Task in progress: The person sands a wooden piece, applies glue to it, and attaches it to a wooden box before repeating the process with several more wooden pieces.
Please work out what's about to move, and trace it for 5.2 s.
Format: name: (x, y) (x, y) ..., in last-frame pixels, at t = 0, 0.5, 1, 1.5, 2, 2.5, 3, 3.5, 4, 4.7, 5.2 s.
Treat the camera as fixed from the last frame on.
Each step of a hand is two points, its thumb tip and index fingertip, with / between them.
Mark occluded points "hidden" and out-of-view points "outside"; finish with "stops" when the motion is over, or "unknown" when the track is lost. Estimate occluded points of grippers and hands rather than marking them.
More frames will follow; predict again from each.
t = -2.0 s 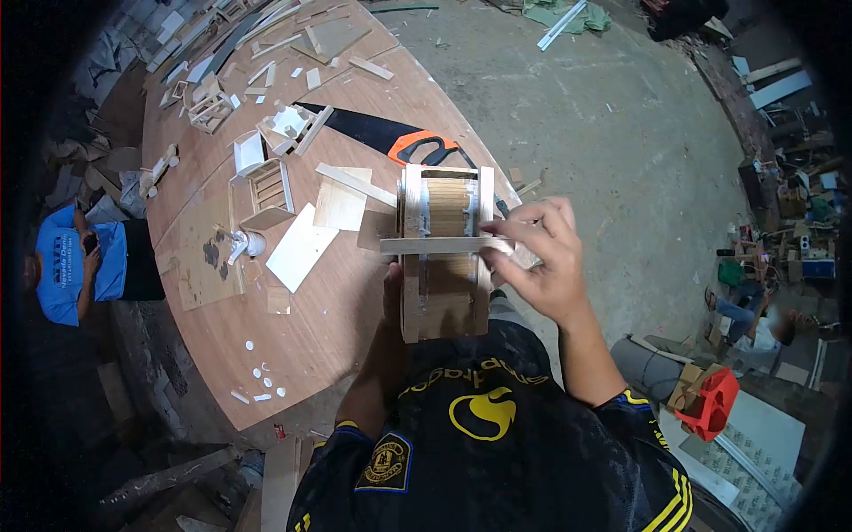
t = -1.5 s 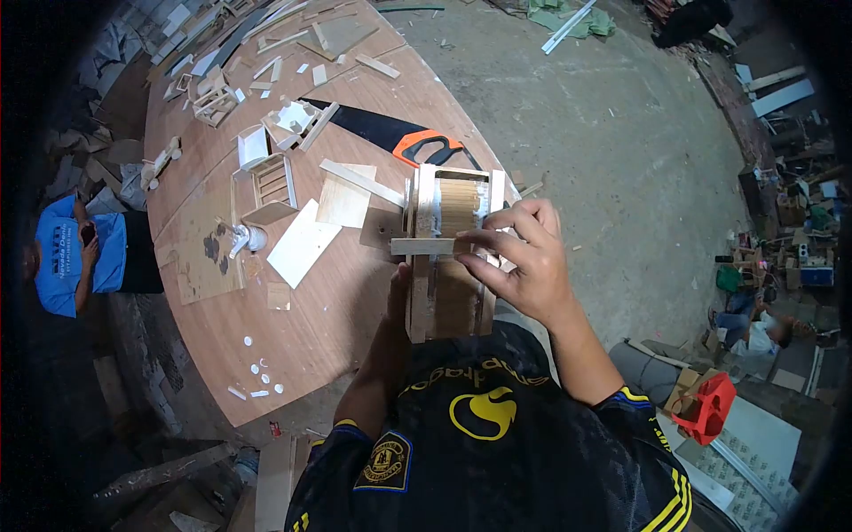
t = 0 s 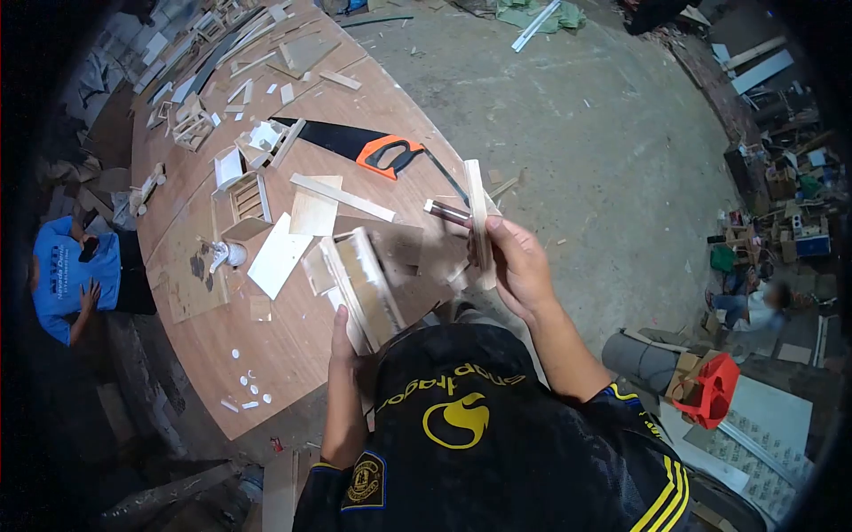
small wooden box with curved top: (357, 286) (324, 308) stops
short wooden strip: (479, 223) (547, 259) (546, 278) (418, 295) (391, 260) (413, 251) (372, 287) (373, 255) (432, 230) (464, 234) (493, 251)
maroon sandpaper block: (450, 213) (450, 213) (450, 213) (450, 213) (436, 214) (414, 271) (431, 231) stops
plastic glue cup with sticks: (229, 254) (229, 254) (229, 254) (229, 254) (229, 254) (229, 254) (229, 254) (229, 254) (229, 255) (253, 228) (444, 196)
left hand: (336, 303)/(359, 292) (345, 313)/(304, 318) (351, 309)/(306, 317) (418, 294)/(423, 286) (380, 238)/(394, 267) (410, 237)/(418, 258) (369, 266)/(376, 272) (362, 249)/(369, 243) (232, 253)/(222, 264) (261, 223)/(252, 224) (451, 204)/(444, 179)
right hand: (496, 220)/(467, 223) (559, 259)/(536, 260) (558, 279)/(538, 280) (434, 290)/(430, 294) (444, 230)/(443, 203) (432, 260)/(421, 241) (434, 243)/(428, 222) (379, 280)/(375, 262) (429, 248)/(425, 241) (466, 235)/(450, 233) (494, 250)/(481, 246)

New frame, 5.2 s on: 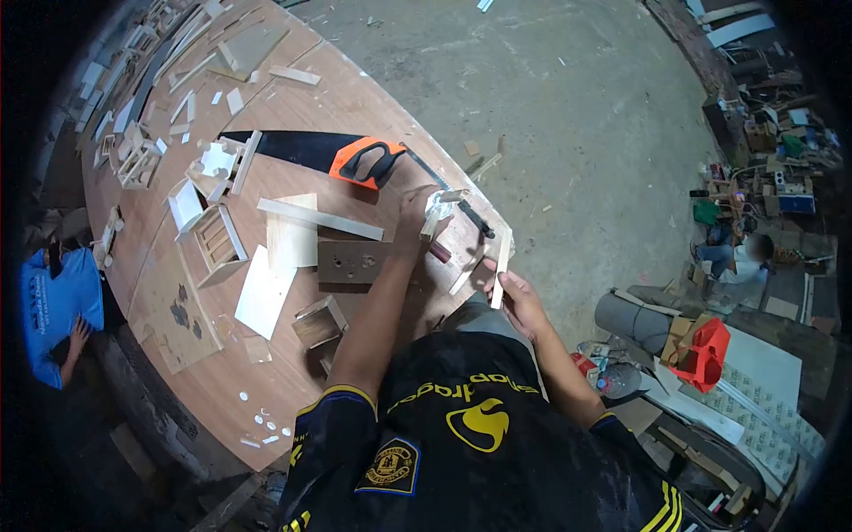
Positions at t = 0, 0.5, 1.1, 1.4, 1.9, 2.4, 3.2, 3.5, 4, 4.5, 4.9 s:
short wooden strip: (501, 270) (483, 277) (422, 284) (414, 281) (393, 281) (351, 282) (392, 276) (397, 270) (389, 262) stops
short narrow wooden strip: (466, 273) (466, 273) (466, 273) (466, 273) (464, 279) (428, 277) (372, 293) (381, 292) stops
left hand: (448, 218)/(436, 190) (433, 224)/(417, 197) (410, 279)/(422, 274) (398, 274)/(410, 269) (376, 272)/(388, 266) (333, 277)/(343, 269) (383, 284)/(387, 279) (336, 253)/(335, 247) (336, 232)/(333, 215) (335, 226)/(327, 210) (344, 230)/(336, 213)
right hand: (503, 272)/(486, 263) (484, 287)/(472, 283) (471, 240)/(472, 221) (451, 205)/(459, 169) (484, 274)/(473, 263) (445, 287)/(445, 278) (404, 299)/(400, 288) (402, 287)/(405, 275) (448, 261)/(445, 253) (457, 264)/(453, 262) (458, 254)/(454, 249)

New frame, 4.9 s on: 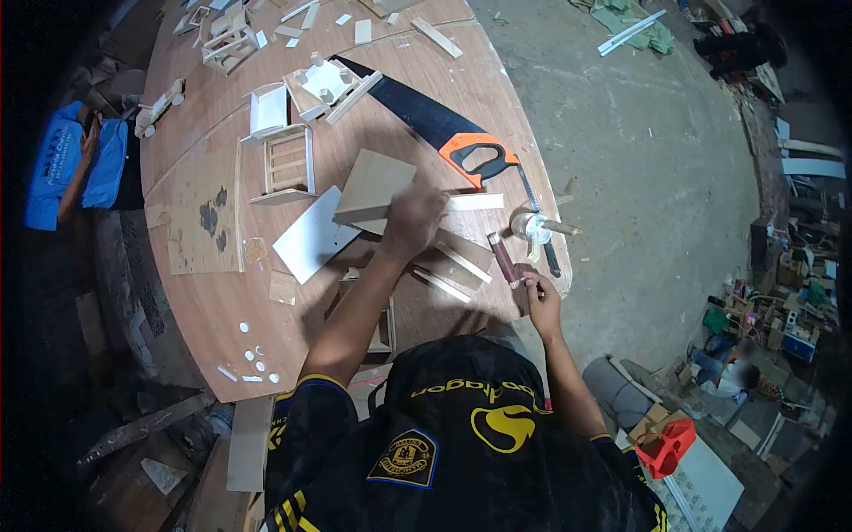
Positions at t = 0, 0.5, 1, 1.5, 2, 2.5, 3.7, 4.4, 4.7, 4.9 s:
long pale wooden slat: (421, 206) (456, 268) (437, 289) (463, 304) (519, 302) (541, 285) stops
thin saw blade with black grip: (539, 219) (540, 222) (546, 222) (555, 243) (589, 285) (614, 304) (621, 302) (619, 318) (636, 315) (624, 313)
left hand: (444, 215)/(445, 197) (484, 269)/(480, 248) (479, 295)/(470, 271) (500, 310)/(493, 287) (530, 294)/(527, 298) (568, 289)/(558, 277) (562, 288)/(571, 271) (566, 288)/(575, 272) stops
right hand: (529, 281)/(525, 275) (538, 279)/(548, 261) (543, 277)/(553, 266) (563, 290)/(563, 285) (584, 326)/(578, 320) (603, 340)/(602, 327) (616, 333)/(615, 321) (612, 341)/(616, 325) (625, 346)/(628, 331) (616, 345)/(621, 327)

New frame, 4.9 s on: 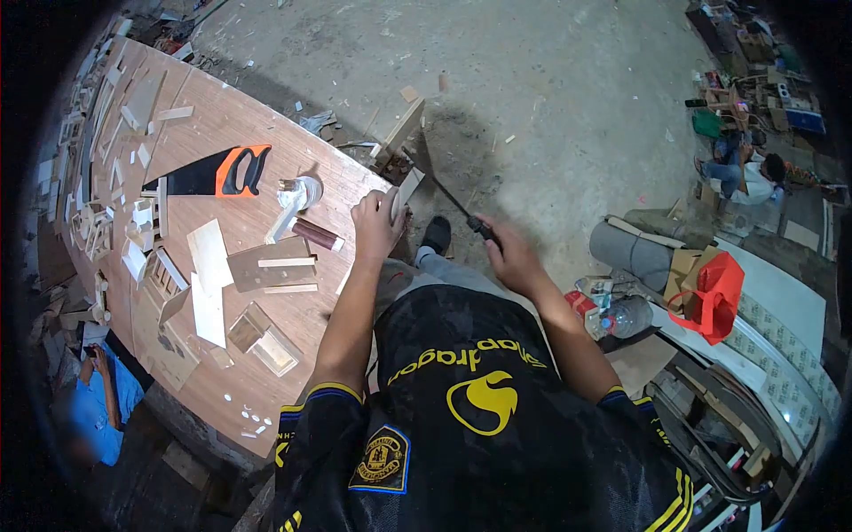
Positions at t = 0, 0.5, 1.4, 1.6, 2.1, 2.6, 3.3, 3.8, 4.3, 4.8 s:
long pale wooden slat: (379, 230) (377, 230) (338, 246) (222, 257) stops
thin saw blade with black grip: (453, 201) (429, 199) (412, 151) (383, 134) (299, 143) (263, 133) stops
thin wooden sliver: hidden hidden hidden hidden hidden hidden (495, 142) (495, 142) (493, 141) (477, 141)
left hand: (404, 209)/(395, 189) (405, 208)/(397, 189) (359, 229)/(339, 203) (232, 233)/(211, 221) (231, 224)/(220, 213) (225, 226)/(210, 217) (422, 179)/(421, 171) (414, 191)/(398, 200) (415, 183)/(397, 198) (415, 188)/(412, 187)
right hand: (491, 241)/(483, 215) (469, 246)/(454, 215) (484, 225)/(467, 196) (442, 192)/(427, 163) (344, 163)/(321, 147) (303, 138)/(296, 127) (489, 188)/(485, 193) (495, 157)/(496, 157) (483, 150)/(488, 148) (484, 149)/(478, 150)

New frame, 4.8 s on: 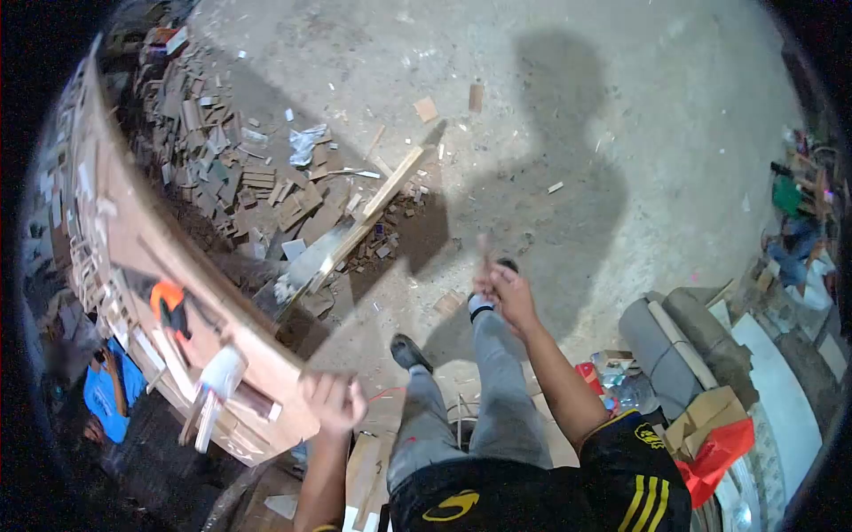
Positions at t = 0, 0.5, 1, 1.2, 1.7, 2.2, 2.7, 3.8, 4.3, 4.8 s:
maroon sandpaper block: (256, 402) (256, 402) (256, 402) (252, 393) (304, 430) (276, 524) outside (301, 448) (243, 452) (238, 468)
thin wooden sliver: (483, 257) (388, 479) (243, 479) (227, 482) (218, 469) (279, 508) (296, 529) (285, 474) (249, 473) (242, 482)
left hand: (352, 381)/(349, 378) (372, 489)/(371, 471) (253, 489)/(264, 488) (234, 489)/(246, 489) (225, 473)/(239, 480) (268, 500)/(282, 503) (290, 525)/(299, 522) (287, 474)/(295, 477) (259, 486)/(269, 479) (254, 489)/(255, 471)
right hand: (491, 272)/(485, 264) (397, 478)/(399, 465) (271, 444)/(268, 426) (267, 408)/(256, 390) (309, 440)/(311, 427) (295, 528)/outside outside (306, 465)/(304, 443) (254, 474)/(239, 454) (254, 495)/(258, 488)

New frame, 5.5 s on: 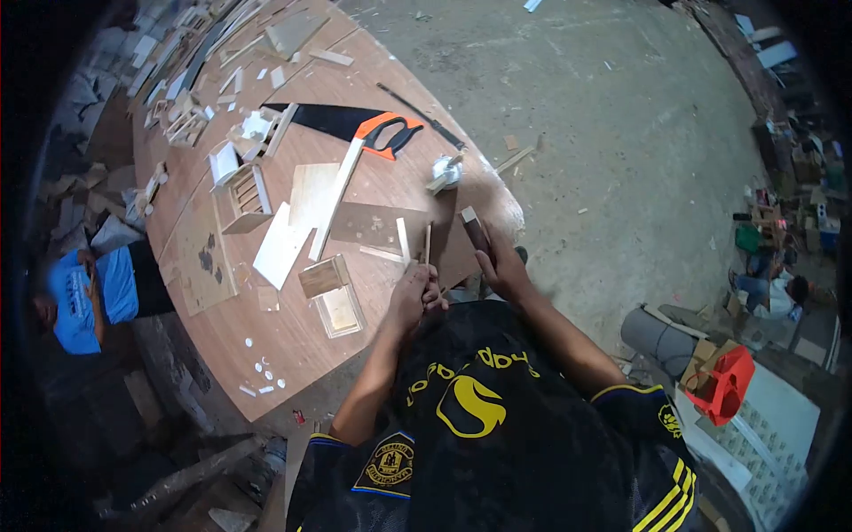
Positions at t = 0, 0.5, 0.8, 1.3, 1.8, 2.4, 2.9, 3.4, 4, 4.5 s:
maroon sandpaper block: (477, 234) (547, 240) (562, 241) (485, 226) (439, 235) stops
thin wooden sliver: (427, 247) (521, 260) (527, 248) (475, 250) (470, 248) (476, 171) (445, 169) (442, 171) (454, 161) (489, 185)
left hand: (426, 265)/(436, 276) (510, 261)/(510, 280) (513, 257)/(511, 276) (464, 259)/(462, 276) (459, 258)/(457, 277) (413, 260)/(418, 258) (383, 251)/(384, 250) (414, 251)/(398, 247) (406, 244)/(397, 243) (383, 224)/(399, 220)
right hand: (477, 254)/(484, 223) (540, 272)/(547, 240) (554, 265)/(566, 236) (487, 239)/(492, 216) (473, 250)/(463, 249) (493, 175)/(490, 167) (449, 171)/(452, 165) (444, 167)/(450, 164) (471, 156)/(473, 157) (520, 196)/(508, 185)

